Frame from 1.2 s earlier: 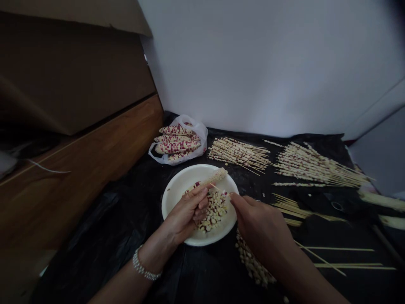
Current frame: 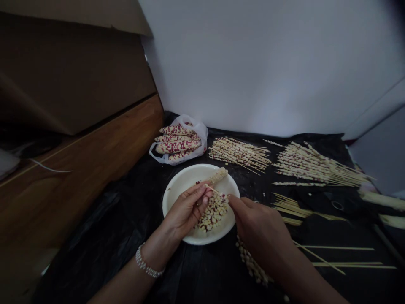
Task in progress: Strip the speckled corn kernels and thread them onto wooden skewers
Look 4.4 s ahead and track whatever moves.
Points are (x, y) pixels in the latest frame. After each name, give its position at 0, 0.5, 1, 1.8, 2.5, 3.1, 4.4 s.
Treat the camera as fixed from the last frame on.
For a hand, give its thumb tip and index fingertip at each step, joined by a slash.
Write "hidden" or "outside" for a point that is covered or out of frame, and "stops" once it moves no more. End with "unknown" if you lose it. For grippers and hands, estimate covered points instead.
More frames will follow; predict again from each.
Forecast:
left hand: (206, 188)/(209, 183) (206, 187)/(211, 184) (205, 189)/(206, 184) (211, 194)/(210, 190) (213, 199)/(218, 189) (211, 192)/(212, 194) (205, 188)/(208, 183)

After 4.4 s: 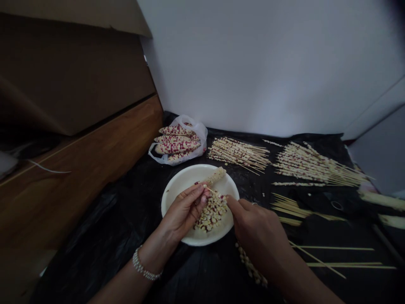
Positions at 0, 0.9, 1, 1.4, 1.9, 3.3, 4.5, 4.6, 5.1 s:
left hand: (205, 188)/(207, 184) (205, 190)/(206, 185) (204, 189)/(205, 184) (205, 190)/(206, 184) (206, 190)/(206, 186) (213, 198)/(215, 197) unknown

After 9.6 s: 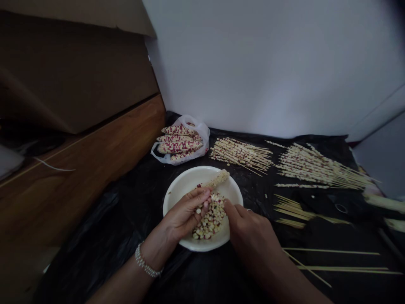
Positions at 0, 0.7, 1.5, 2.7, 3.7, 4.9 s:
wooden skewer with corn kernels: (221, 201) (222, 199) (229, 201) (223, 198) (230, 198) (223, 198)
left hand: (209, 194)/(209, 190) (210, 191)/(210, 207) (194, 180)/(200, 183) (192, 179)/(197, 180) (209, 207)/(214, 190) (208, 195)/(212, 188)
right hand: (235, 218)/(224, 206) (240, 213)/(228, 208) (236, 207)/(232, 204) (245, 210)/(232, 209) (243, 209)/(234, 211) (239, 210)/(226, 203)

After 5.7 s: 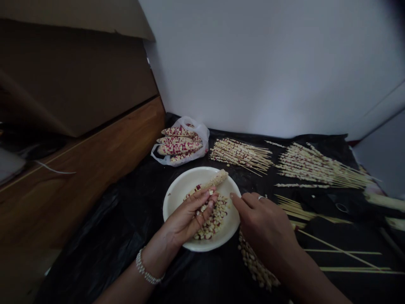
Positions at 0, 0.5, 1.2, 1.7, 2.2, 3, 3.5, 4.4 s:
left hand: (209, 196)/(212, 188) (209, 197)/(211, 188) (210, 197)/(211, 190) (209, 196)/(211, 188) (217, 200)/(217, 195) (207, 192)/(212, 187) (206, 192)/(210, 193) (209, 197)/(208, 188)
right hand: (247, 209)/(233, 203) (246, 210)/(231, 199) (241, 214)/(231, 207) (237, 215)/(228, 205) (234, 217)/(225, 207) (236, 210)/(228, 206) stops

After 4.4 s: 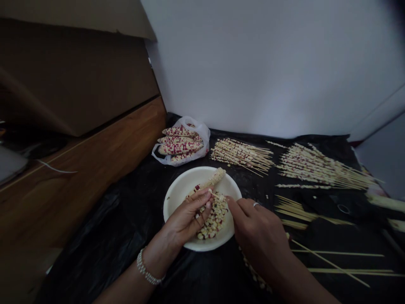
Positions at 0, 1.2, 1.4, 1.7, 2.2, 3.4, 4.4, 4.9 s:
left hand: (209, 198)/(208, 188) (215, 201)/(213, 196) (211, 197)/(213, 191) (211, 208)/(213, 188) (210, 198)/(212, 190) (209, 197)/(209, 189) (211, 197)/(210, 188) (212, 198)/(213, 193)
right hand: (238, 212)/(229, 208) (235, 216)/(224, 202) (234, 212)/(227, 203) (237, 209)/(227, 199) (238, 210)/(228, 204) (237, 213)/(228, 207) (234, 213)/(226, 203) (235, 215)/(225, 204)

